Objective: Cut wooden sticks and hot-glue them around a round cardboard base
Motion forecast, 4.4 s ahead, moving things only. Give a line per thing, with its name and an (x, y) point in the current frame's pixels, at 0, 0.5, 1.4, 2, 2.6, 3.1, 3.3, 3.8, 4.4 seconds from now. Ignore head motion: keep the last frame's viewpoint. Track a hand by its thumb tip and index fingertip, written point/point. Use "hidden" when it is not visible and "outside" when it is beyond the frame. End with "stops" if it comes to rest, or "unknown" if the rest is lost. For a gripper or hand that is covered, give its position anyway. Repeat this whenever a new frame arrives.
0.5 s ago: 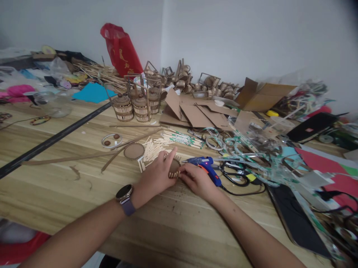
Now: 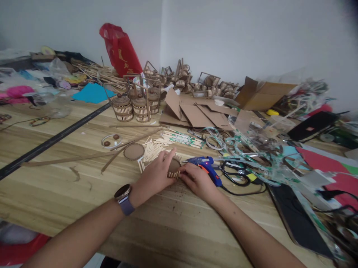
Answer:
blue hot glue gun: (206, 165) (206, 164) (213, 175) (208, 178) (206, 179) stops
right hand: (180, 174)/(175, 176) (205, 168)/(209, 168) (205, 184)/(206, 185) (199, 183)/(197, 184) (198, 185)/(196, 187) (197, 185)/(194, 185) stops

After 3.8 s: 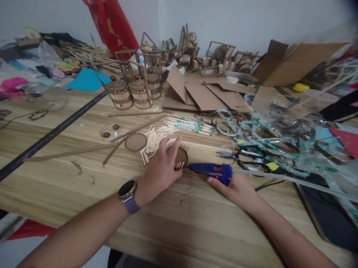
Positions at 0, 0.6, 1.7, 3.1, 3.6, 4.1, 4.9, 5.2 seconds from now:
blue hot glue gun: (216, 172) (216, 172) (210, 149) (222, 151) (222, 151) (222, 151) (220, 151) (223, 150)
right hand: (207, 177)/(203, 176) (207, 176)/(203, 174) (205, 146)/(200, 147) (193, 162)/(194, 164) (189, 166)/(189, 168) (188, 166)/(190, 167) (224, 156)/(231, 158) (225, 156)/(225, 159)

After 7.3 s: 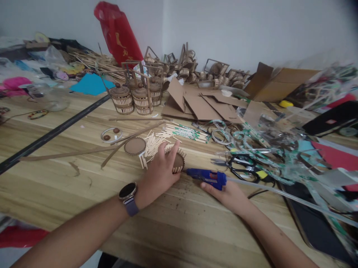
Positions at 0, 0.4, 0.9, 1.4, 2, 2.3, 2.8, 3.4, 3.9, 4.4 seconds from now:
blue hot glue gun: (210, 178) (210, 178) (211, 178) (214, 158) stops
right hand: (201, 182)/(197, 179) (201, 182)/(197, 179) (201, 181)/(198, 178) (217, 165)/(215, 163) (182, 138)/(179, 139) (180, 138)/(177, 134) (190, 171)/(190, 173) (185, 171)/(183, 174) (185, 170)/(184, 174) (186, 169)/(183, 167)

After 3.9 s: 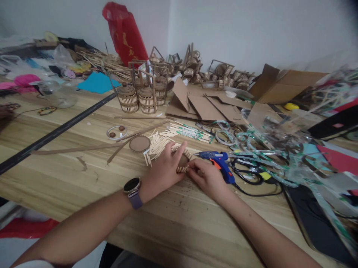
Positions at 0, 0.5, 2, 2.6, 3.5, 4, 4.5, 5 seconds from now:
blue hot glue gun: (219, 160) (219, 160) (222, 172) (217, 175) (215, 175) (215, 175) (223, 162) (220, 159)
right hand: (189, 169)/(187, 173) (190, 168)/(187, 166) (212, 179)/(211, 178) (209, 182)/(214, 188) (207, 182)/(206, 184) (206, 182)/(203, 182) (219, 164)/(216, 172) (197, 145)/(192, 144)

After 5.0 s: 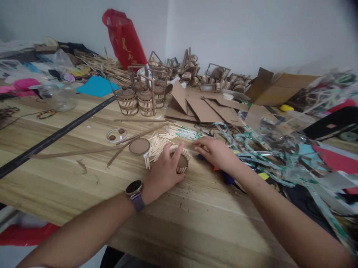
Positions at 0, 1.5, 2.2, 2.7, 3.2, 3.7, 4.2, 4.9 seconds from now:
short wooden stick: hidden (196, 163) (194, 176) (189, 172) (188, 173) hidden hidden hidden
right hand: (196, 147)/(191, 146) (205, 163)/(199, 164) (196, 177)/(192, 181) (191, 173)/(187, 175) (189, 172)/(185, 171) (190, 171)/(186, 171) (205, 165)/(201, 160) unknown

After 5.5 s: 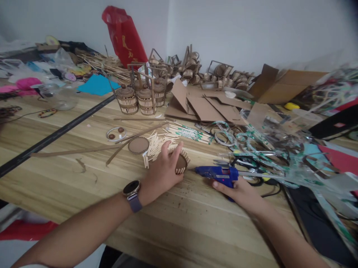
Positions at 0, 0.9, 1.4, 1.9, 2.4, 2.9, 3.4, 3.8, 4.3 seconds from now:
blue hot glue gun: (222, 175) (215, 179) (214, 178) (215, 178) (214, 178) (214, 179) (217, 176) (230, 164) (219, 161)
right hand: (210, 182)/(208, 179) (204, 185)/(200, 182) (204, 185)/(200, 181) (204, 185)/(200, 179) (204, 184)/(200, 179) (204, 184)/(200, 178) (204, 181)/(201, 176) (221, 165)/(219, 171) (222, 156)/(218, 157)

